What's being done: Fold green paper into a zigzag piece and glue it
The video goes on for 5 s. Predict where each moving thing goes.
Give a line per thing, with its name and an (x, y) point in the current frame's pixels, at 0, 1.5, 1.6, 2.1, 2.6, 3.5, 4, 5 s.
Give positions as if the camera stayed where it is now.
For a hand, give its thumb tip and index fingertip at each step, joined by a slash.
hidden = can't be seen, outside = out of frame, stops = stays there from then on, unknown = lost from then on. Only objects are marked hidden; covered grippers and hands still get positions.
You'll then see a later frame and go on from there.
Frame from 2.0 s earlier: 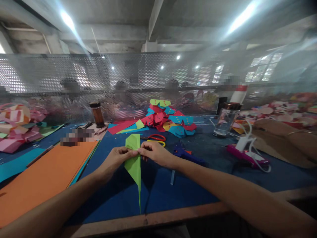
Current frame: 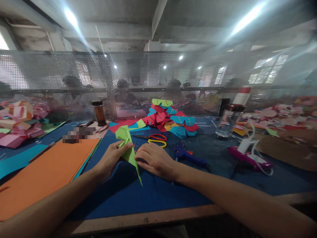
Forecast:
folded green paper: (127, 148) (128, 143) (127, 143) (128, 144) (129, 144) (131, 147) (134, 150) (136, 155)
left hand: (134, 143)/(132, 149) (136, 145)/(132, 151) (136, 145)/(132, 151) (137, 146)/(134, 153) (136, 147)/(135, 153) (140, 151)/(138, 155) (142, 154)/(139, 159) (144, 161)/(136, 165)
right hand: (137, 162)/(136, 160) (135, 160)/(137, 159) (135, 160)/(138, 158) (135, 159)/(139, 157) (136, 158)/(140, 156) (140, 144)/(142, 150) (137, 150)/(139, 151) (139, 147)/(142, 151)

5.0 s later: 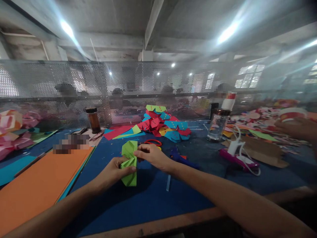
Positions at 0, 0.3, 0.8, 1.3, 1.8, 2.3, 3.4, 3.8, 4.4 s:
folded green paper: (130, 163) (129, 162) (128, 163) (122, 152) stops
left hand: (138, 168)/(130, 173) (138, 166)/(133, 170) (137, 166)/(130, 174) (130, 152)/(129, 160) (130, 152)/(131, 158) (131, 153)/(131, 159) (129, 151)/(130, 156) stops
right hand: (133, 153)/(136, 157) (131, 158)/(137, 160) (129, 161)/(138, 161) (129, 158)/(134, 165) (128, 165)/(135, 172) (129, 171)/(134, 176) (126, 168)/(132, 181) (125, 172)/(130, 183) (126, 169)/(133, 183)

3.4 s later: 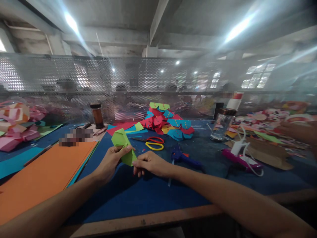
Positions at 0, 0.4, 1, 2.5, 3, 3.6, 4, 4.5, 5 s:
folded green paper: (124, 147) (125, 147) (124, 148) (124, 148) (130, 155) (130, 157) (129, 144) (132, 145) (134, 146)
left hand: (133, 146)/(134, 151) (134, 147)/(135, 152) (134, 146)/(134, 152) (134, 147)/(133, 153) (139, 153)/(137, 162) (134, 148)/(139, 160) (122, 137)/(130, 138) (125, 138)/(128, 142) (121, 135)/(125, 138)
right hand: (130, 163)/(135, 175) (129, 166)/(133, 177) (130, 164)/(136, 177) (132, 158)/(135, 177) (141, 145)/(138, 140) (141, 148)/(136, 145) (144, 143)/(139, 141) (143, 143)/(140, 142) (146, 136)/(144, 142)

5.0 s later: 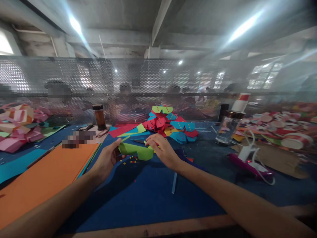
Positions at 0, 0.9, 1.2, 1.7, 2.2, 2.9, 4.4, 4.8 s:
left hand: (123, 139)/(127, 142) (120, 138)/(125, 142) (121, 139)/(124, 142) (127, 144)/(130, 142) (130, 150)/(129, 152) (131, 155)/(133, 155) (129, 152)/(130, 154) (131, 155)/(134, 156)
right hand: (149, 140)/(146, 147) (147, 143)/(148, 148) (148, 142)/(149, 147) (148, 144)/(148, 148) (150, 144)/(149, 147) (153, 140)/(149, 138) (149, 137)/(150, 144) (148, 140)/(148, 145)

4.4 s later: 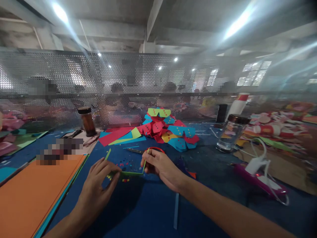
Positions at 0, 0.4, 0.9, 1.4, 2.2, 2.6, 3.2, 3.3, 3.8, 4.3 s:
folded green paper: (128, 173) (128, 178) (125, 182) (119, 183) (112, 187) (112, 190) (112, 193) stops
left hand: (119, 172)/(120, 174) (122, 176)/(124, 177) (125, 181)/(127, 185) (120, 178)/(123, 182) (125, 180)/(126, 183) (125, 182)/(127, 184) (124, 184)/(127, 188) stops
right hand: (144, 153)/(144, 160) (142, 157)/(143, 162) (137, 167)/(138, 170) (135, 167)/(136, 167) (131, 173)/(135, 174) (130, 176)/(134, 177) (127, 183)/(131, 182) (127, 185)/(130, 183) (126, 187)/(130, 185) (126, 184)/(129, 185)

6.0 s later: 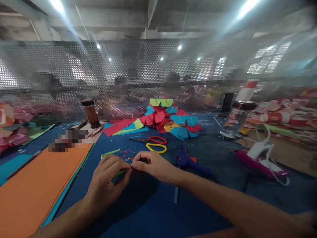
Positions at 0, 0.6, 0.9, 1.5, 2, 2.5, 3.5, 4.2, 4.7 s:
folded green paper: (118, 173) (119, 173) (118, 173) (125, 160) (121, 158) (125, 158) (132, 154) (116, 144) (114, 147)
blue hot glue gun: (188, 163) (188, 163) (188, 163) (188, 163) (188, 163) (188, 163) (188, 163) (192, 164) (198, 153)
left hand: (129, 167)/(131, 172) (129, 166)/(131, 171) (128, 166)/(130, 171) (119, 159)/(128, 160) (113, 154)/(120, 152) (118, 155)/(122, 154) (122, 153)/(120, 153) (110, 146)/(111, 148) (108, 147)/(109, 149)
right hand: (129, 168)/(133, 169) (130, 167)/(133, 168) (130, 168)/(134, 168) (134, 154)/(138, 157) (142, 143)/(144, 147) (144, 146)/(141, 140) (146, 145)/(144, 143) (202, 170)/(190, 155) (191, 156)/(187, 149)

